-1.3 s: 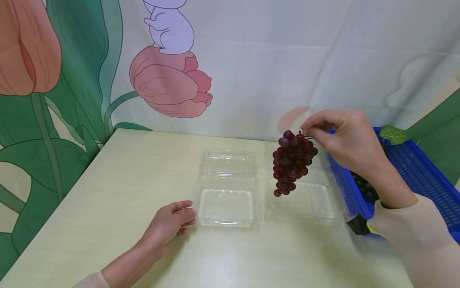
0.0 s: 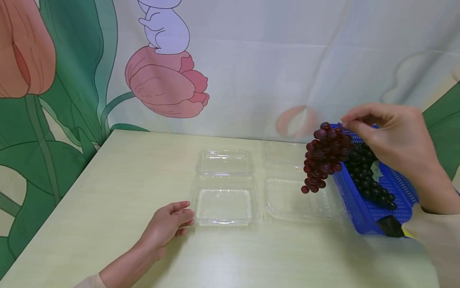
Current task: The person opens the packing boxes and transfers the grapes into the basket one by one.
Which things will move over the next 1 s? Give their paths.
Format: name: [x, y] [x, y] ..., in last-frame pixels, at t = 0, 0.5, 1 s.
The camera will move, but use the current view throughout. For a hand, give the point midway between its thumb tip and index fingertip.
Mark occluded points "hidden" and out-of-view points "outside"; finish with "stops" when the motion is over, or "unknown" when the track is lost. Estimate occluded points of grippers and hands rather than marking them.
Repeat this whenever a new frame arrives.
bunch of red grapes: [326, 155] [346, 152] [367, 150]
right hand: [327, 125] [348, 120] [371, 114]

